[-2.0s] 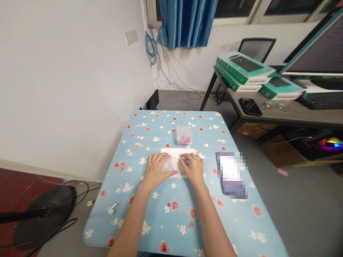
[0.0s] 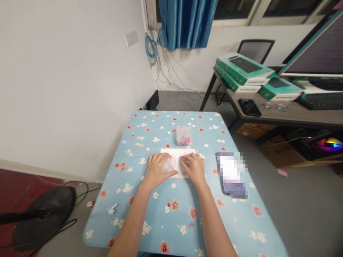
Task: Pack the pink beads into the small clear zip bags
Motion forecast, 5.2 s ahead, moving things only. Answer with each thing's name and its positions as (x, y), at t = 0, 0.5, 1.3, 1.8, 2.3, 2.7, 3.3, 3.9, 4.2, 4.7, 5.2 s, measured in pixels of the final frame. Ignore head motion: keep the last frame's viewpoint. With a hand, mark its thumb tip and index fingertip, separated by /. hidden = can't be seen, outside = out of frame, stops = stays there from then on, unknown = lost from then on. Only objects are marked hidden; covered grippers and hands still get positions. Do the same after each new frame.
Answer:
small clear zip bag with pink beads: (172, 163) (172, 164) (169, 165) (169, 165) (168, 168) (170, 169) (170, 171) (171, 179) (174, 178) (175, 179) (174, 170)
left hand: (176, 172)/(172, 157) (177, 172)/(172, 157) (175, 169)/(172, 157) (174, 168)/(170, 156) (165, 156)/(164, 158) (168, 158)/(166, 159) (169, 159)/(166, 160) (175, 164)/(173, 169) (174, 162)/(176, 168) (176, 164)/(175, 175) (167, 158)/(172, 167)
right hand: (182, 160)/(181, 159) (179, 160)/(178, 160) (173, 165)/(172, 167) (175, 165)/(175, 167) (176, 164)/(177, 162) (179, 162)/(182, 160) (177, 163)/(178, 156) (175, 167)/(173, 157) (179, 164)/(179, 155) (178, 166)/(179, 157) (178, 162)/(180, 152)

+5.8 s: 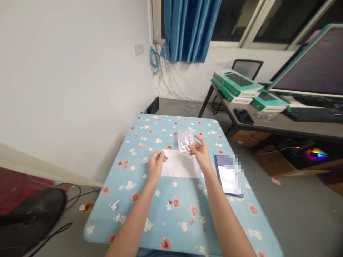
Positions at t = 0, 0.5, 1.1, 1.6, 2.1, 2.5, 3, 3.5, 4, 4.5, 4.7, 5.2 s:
left hand: (165, 152)/(165, 158) (166, 153)/(167, 159) (175, 160)/(174, 164) (185, 186)/(182, 177) (184, 193)/(180, 181) (186, 187)/(183, 179) (186, 181)/(182, 179) (186, 181)/(179, 182) (186, 181)/(179, 183) (184, 177)/(178, 181) (184, 177)/(178, 180) (183, 176)/(181, 179)
right hand: (189, 145)/(193, 136) (189, 137)/(192, 130) (187, 180)/(186, 183) (186, 199)/(181, 200) (185, 202)/(178, 205) (186, 199)/(179, 201) (187, 201)/(178, 203) (188, 200)/(178, 202) (190, 200)/(179, 200) (190, 198)/(179, 199) (192, 195)/(181, 197) (193, 194)/(182, 196)

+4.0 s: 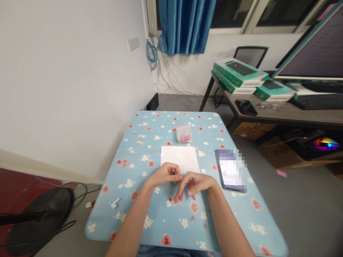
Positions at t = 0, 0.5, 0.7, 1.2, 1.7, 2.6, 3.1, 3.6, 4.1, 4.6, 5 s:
left hand: (184, 178)/(178, 180) (182, 174)/(177, 178) (182, 174)/(177, 177) (181, 173)/(180, 176) (181, 173)/(179, 178) (183, 173)/(180, 176) (182, 173)/(179, 176) (182, 172)/(179, 176) (181, 172)/(179, 175) (182, 170)/(178, 172) (175, 150)/(172, 154)
right hand: (188, 197)/(177, 198) (188, 195)/(178, 196) (190, 192)/(180, 194) (192, 191)/(181, 193) (193, 185)/(183, 186) (193, 186)/(181, 187) (193, 186)/(180, 186) (192, 186)/(179, 184) (196, 178)/(186, 178) (194, 158)/(191, 159) (192, 151)/(196, 159)

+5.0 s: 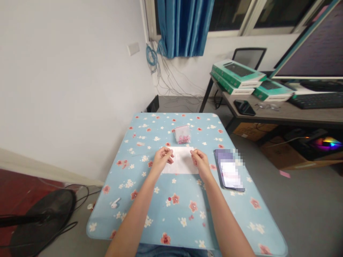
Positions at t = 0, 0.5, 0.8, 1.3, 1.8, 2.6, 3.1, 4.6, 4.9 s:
small clear zip bag with pink beads: (183, 135) (183, 135) (183, 135) (182, 136) (183, 142) (186, 154) (178, 157) (171, 157) (172, 157)
left hand: (173, 150)/(171, 154) (175, 141)/(176, 139) stops
right hand: (190, 151)/(195, 159) (191, 151)/(195, 159) (191, 150)/(195, 159) (191, 150)/(195, 159) (191, 150)/(195, 159) (199, 147)/(193, 151) (188, 158)/(188, 161) (176, 161)/(179, 166) (177, 161)/(177, 165)

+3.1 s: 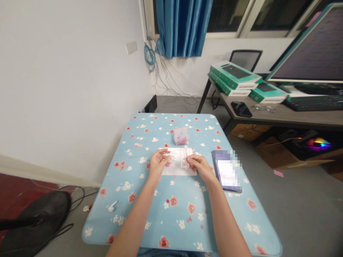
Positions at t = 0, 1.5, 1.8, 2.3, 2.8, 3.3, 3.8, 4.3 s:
small clear zip bag with pink beads: (177, 158) (170, 159) (170, 159) (173, 160) (172, 159) (172, 159) (172, 157) (173, 155)
left hand: (171, 156)/(167, 151) (174, 159)/(174, 158) (174, 159)/(174, 160) (172, 160)/(173, 162) (171, 158)/(172, 161) (171, 158)/(171, 160) (170, 156)/(165, 146) (172, 156)/(169, 152)
right hand: (187, 159)/(186, 163) (175, 162)/(177, 167) (176, 163)/(176, 167) (185, 161)/(184, 165) (177, 163)/(175, 158) (175, 163)/(174, 160) (181, 156)/(178, 157) (184, 153)/(182, 154)

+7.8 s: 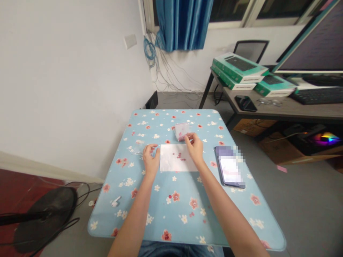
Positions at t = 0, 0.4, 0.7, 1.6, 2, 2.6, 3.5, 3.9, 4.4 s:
empty small clear zip bag: (184, 133) (182, 133) (182, 132) (174, 151) (175, 157) (178, 159) (181, 155) (180, 154) (178, 155)
left hand: (158, 150)/(157, 146) (160, 150)/(159, 148) (160, 150)/(161, 148) (167, 151)/(168, 150) (168, 154)/(171, 155) (178, 160)/(177, 159) (174, 157)/(176, 160) (176, 157)/(178, 158) (174, 158)/(175, 164)
right hand: (185, 137)/(185, 137) (186, 134)/(190, 132) (189, 133)/(189, 133) (181, 151)/(183, 155) (179, 155)/(179, 159) (177, 156)/(180, 160) (177, 160)/(178, 165) (179, 158)/(178, 160) (178, 159)/(178, 164)

